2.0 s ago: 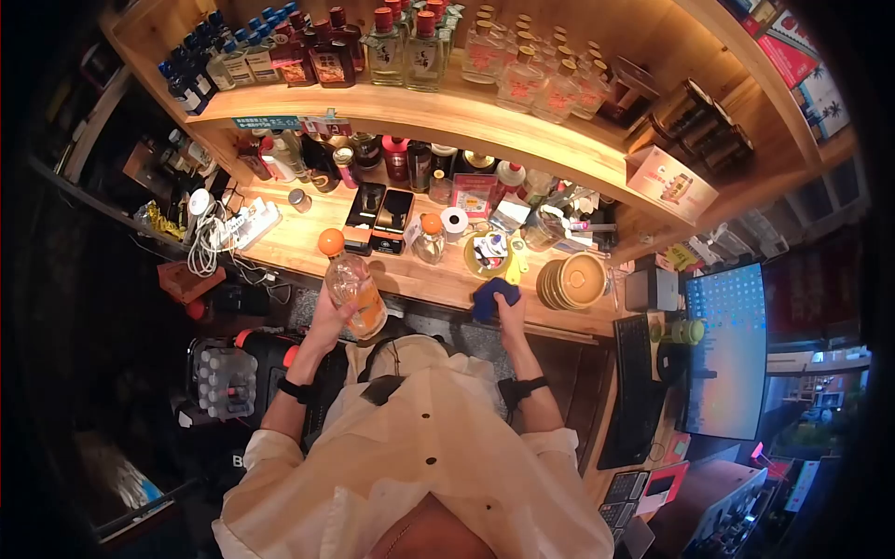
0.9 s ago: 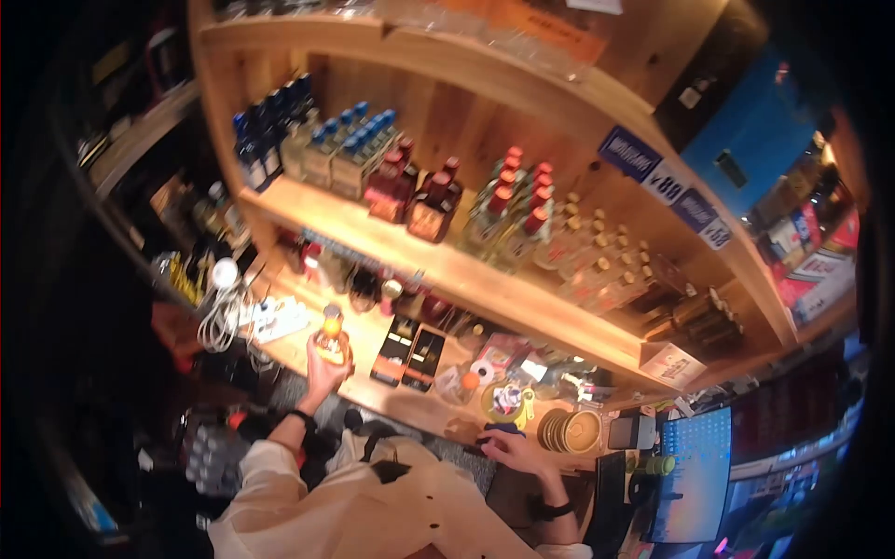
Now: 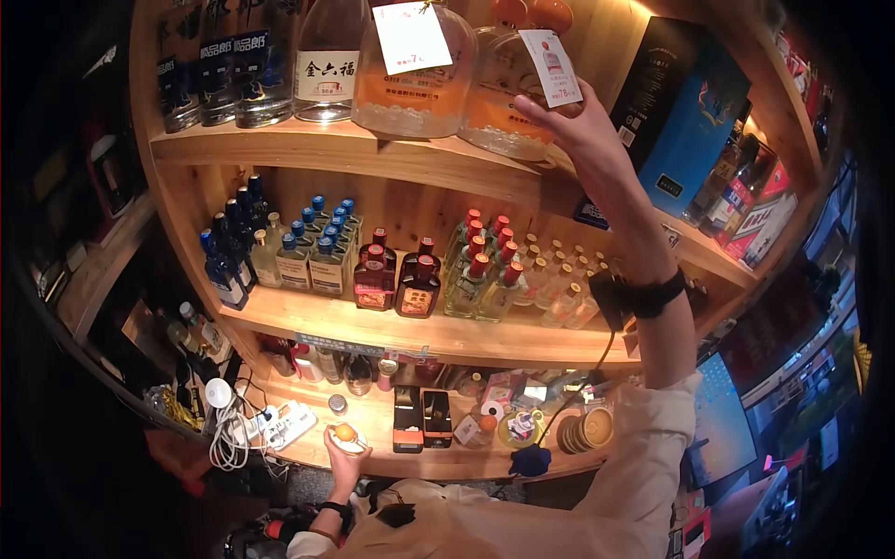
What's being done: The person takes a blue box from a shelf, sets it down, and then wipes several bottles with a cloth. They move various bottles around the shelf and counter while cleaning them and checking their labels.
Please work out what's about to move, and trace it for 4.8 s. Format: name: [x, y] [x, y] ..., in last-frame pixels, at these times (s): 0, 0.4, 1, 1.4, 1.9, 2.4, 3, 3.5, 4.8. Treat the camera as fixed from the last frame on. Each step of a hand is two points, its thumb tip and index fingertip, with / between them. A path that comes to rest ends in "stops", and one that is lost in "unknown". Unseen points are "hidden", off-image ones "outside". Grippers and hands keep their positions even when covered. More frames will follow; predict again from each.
clear liquor bottle with round orange cap and price tag: [513, 91] [514, 95] [528, 103] [567, 99] [627, 301] [508, 435] [509, 451] [495, 449] [526, 459]
dark blue cloth: [530, 460] [530, 460] [530, 460] [530, 460] [530, 460] [530, 460] [530, 459] [532, 464] [554, 438]
left hand: [370, 451]/[326, 428] [370, 451]/[327, 427] [371, 453]/[326, 427] [358, 468]/[325, 449] [416, 481]/[403, 447] [502, 456]/[484, 432] [505, 471]/[489, 452] [496, 470]/[476, 453] [513, 479]/[508, 451]
right hand: [522, 108]/[555, 78] [538, 109]/[527, 80] [527, 102]/[527, 76] [578, 89]/[570, 75] [624, 349]/[643, 259] [523, 458]/[526, 416] [527, 469]/[534, 453] [541, 464]/[542, 448] [571, 456]/[559, 428]

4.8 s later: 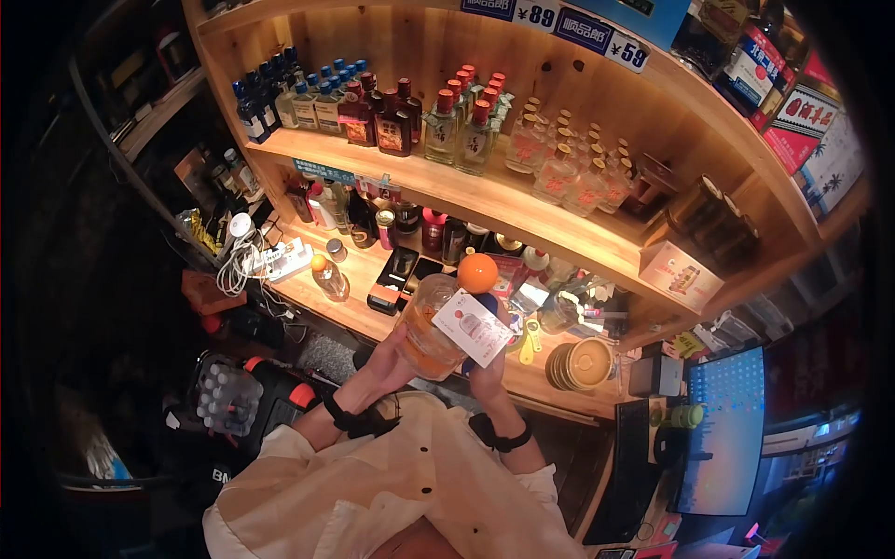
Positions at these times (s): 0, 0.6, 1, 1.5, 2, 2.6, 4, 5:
clear liquor bottle with round orange cap and price tag: [441, 321] [447, 340] [444, 337] [446, 332] [452, 336] [440, 322] [432, 343] [468, 329]
dark blue cloth: [484, 310] [494, 306] [507, 312] [530, 280] [440, 289] [448, 275] [476, 330] [456, 296]
left hand: [402, 326]/[432, 309] [408, 332]/[433, 307] [419, 347]/[415, 310] [405, 314]/[436, 306] [417, 313]/[461, 318] [400, 310]/[440, 304] [418, 321]/[453, 343] [441, 366]/[420, 311]
right hand: [482, 333]/[488, 296] [502, 338]/[501, 296] [497, 321]/[505, 297] [561, 296]/[551, 268] [495, 303]/[475, 285] [458, 338]/[463, 307] [487, 329]/[475, 296] [464, 358]/[498, 320]

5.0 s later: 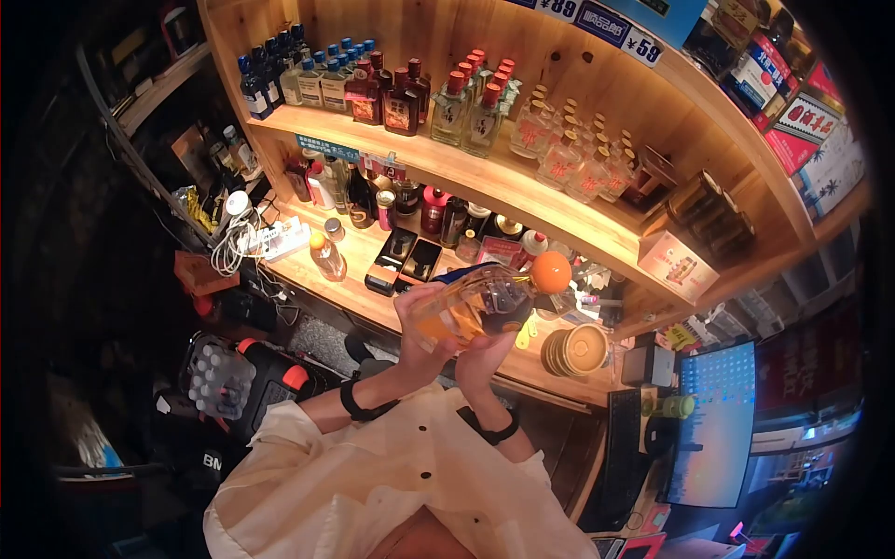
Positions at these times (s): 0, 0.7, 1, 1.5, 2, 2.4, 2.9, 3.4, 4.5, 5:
clear liquor bottle with round orange cap and price tag: [475, 306] [470, 307] [473, 306] [469, 295] [457, 294] [445, 280] [449, 281] [427, 263] [451, 288] [436, 302]
dark blue cloth: [461, 274] [459, 275] [482, 265] [490, 290] [498, 294] [472, 306] [491, 285] [464, 299] [451, 344] [455, 323]
left hand: [451, 341]/[429, 286] [432, 294]/[461, 295] [437, 303]/[459, 296] [466, 333]/[440, 276] [450, 328]/[439, 272] [417, 306]/[439, 269] [438, 317]/[436, 257] [387, 282]/[431, 271] [444, 333]/[437, 251] [454, 346]/[423, 253]
right hand: [471, 335]/[502, 300] [484, 331]/[496, 284] [484, 336]/[506, 277] [462, 323]/[501, 285] [479, 313]/[502, 275] [480, 298]/[490, 275] [477, 299]/[503, 267] [425, 323]/[458, 295] [472, 289]/[459, 278] [472, 290]/[451, 286]

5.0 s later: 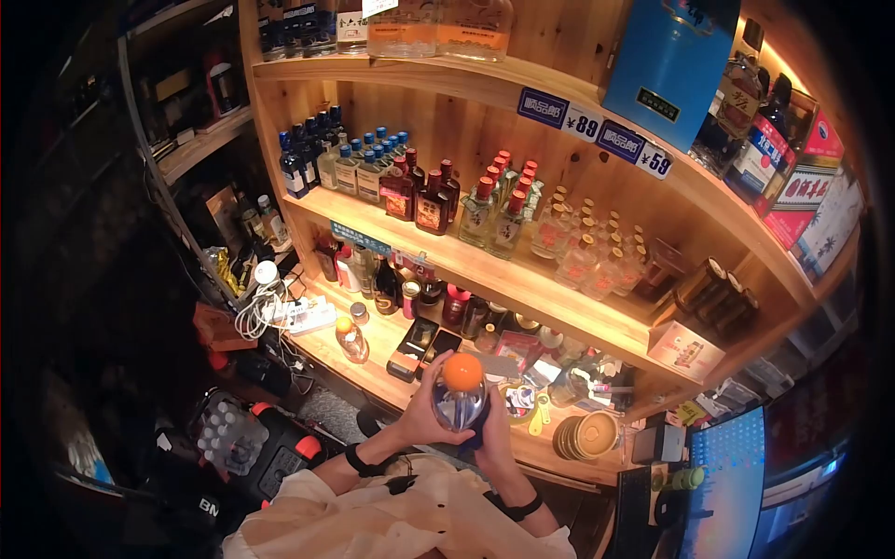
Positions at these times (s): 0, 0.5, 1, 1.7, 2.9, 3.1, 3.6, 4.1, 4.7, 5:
clear liquor bottle with round orange cap and price tag: [460, 397] [468, 414] [419, 391] [362, 404] [383, 376] [379, 372] [378, 349] [371, 338] stops
dark blue cloth: [475, 415] [468, 432] [488, 437] [486, 422] hidden hidden hidden hidden [492, 425] [492, 425]
left hand: [475, 437]/[450, 354] [479, 449]/[456, 371] [442, 426]/[409, 361] [386, 423]/[354, 387] [348, 360]/[331, 339] [345, 331]/[333, 312] [339, 326]/[339, 309] [345, 307]/[329, 276] [412, 375]/[403, 353] [405, 411]/[405, 394]
right hand: [493, 386]/[473, 381] [493, 397]/[472, 395] [517, 418]/[502, 420] [484, 435]/[482, 418] [361, 356]/[374, 345] [359, 351]/[372, 340] [358, 335]/[371, 324] [376, 343]/[392, 321] [488, 378]/[491, 352] [591, 340]/[586, 308]

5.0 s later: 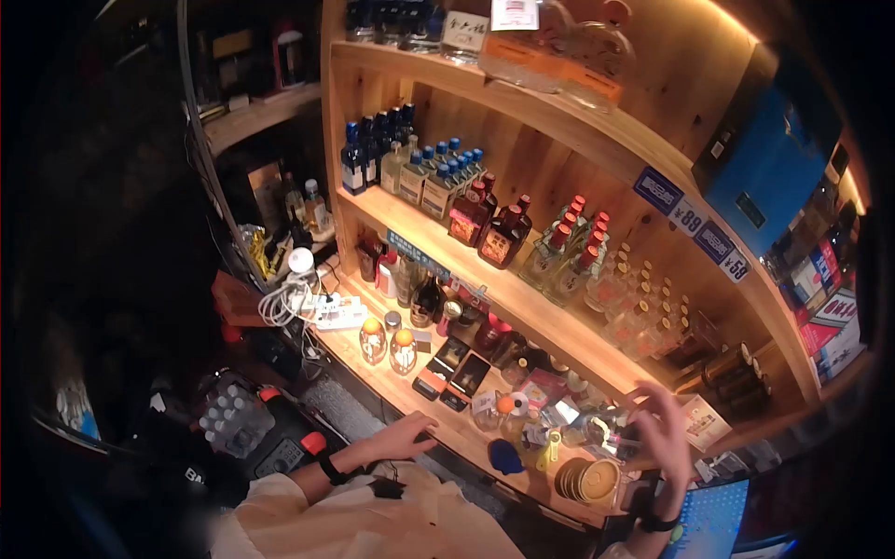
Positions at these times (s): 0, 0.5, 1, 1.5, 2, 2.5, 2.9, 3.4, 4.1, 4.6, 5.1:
clear liquor bottle with round orange cap and price tag: [523, 45] [523, 45] [544, 48] [548, 113] [458, 427] [433, 438] [446, 438] [473, 431] [487, 427] [498, 439] [510, 430]
dark blue cloth: [505, 456] [505, 456] [505, 456] [505, 456] [504, 453] [503, 450] [496, 449] [500, 448] [509, 457] [509, 476] [536, 451]
left hand: [435, 439]/[436, 421] [375, 412]/[376, 396] [322, 410]/[320, 397] [356, 385]/[358, 353] [453, 445]/[470, 409] [438, 460]/[443, 421] [455, 456]/[456, 421] [485, 464]/[488, 429] [494, 464]/[493, 422] [510, 468]/[511, 413] [537, 477]/[524, 404]
right hand: [636, 413]/[639, 384] outside outside outside [484, 384]/[504, 379] [502, 456]/[513, 444] [502, 457]/[508, 446] [512, 457]/[526, 438] [536, 457]/[524, 436] [536, 446]/[511, 434] [543, 454]/[528, 436]

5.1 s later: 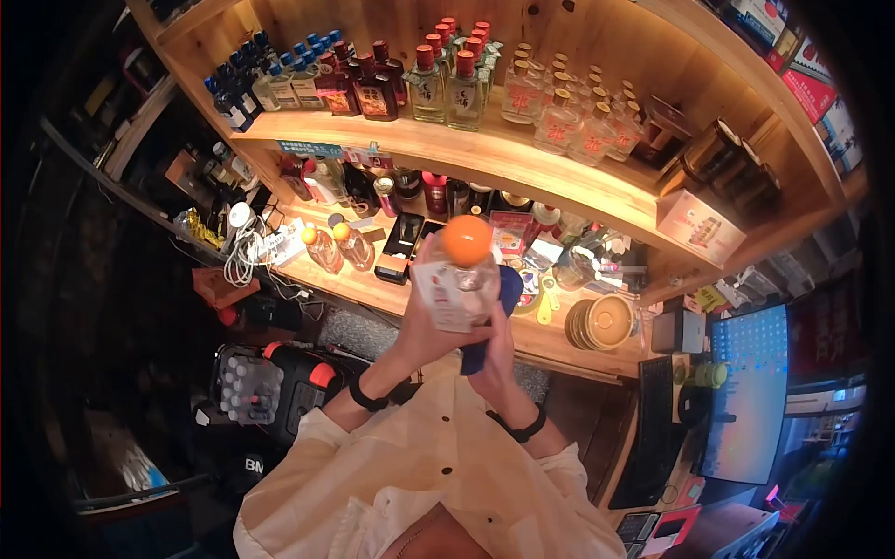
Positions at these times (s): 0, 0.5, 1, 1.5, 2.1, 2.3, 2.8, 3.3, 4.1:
clear liquor bottle with round orange cap and price tag: [461, 284] [447, 301] [427, 275] [418, 267] [418, 277] [425, 287] [448, 290] [430, 309] [442, 323]
dark blue cloth: [501, 300] [482, 282] [436, 332] [443, 340] [481, 303] [489, 269] [490, 274] [469, 276] [476, 289]
left hand: [490, 331]/[435, 243] [464, 362]/[452, 277] [427, 306]/[448, 271] [429, 309]/[422, 229] [433, 320]/[420, 231] [444, 328]/[435, 238] [464, 339]/[448, 259] [447, 337]/[434, 270] [453, 353]/[444, 283]
right hand: [495, 301]/[475, 284] [485, 291]/[493, 230] [442, 348]/[453, 310] [462, 294]/[461, 271] [501, 310]/[490, 276] [509, 274]/[472, 244] [494, 283]/[460, 266] [466, 296]/[475, 253] [477, 307]/[475, 270]

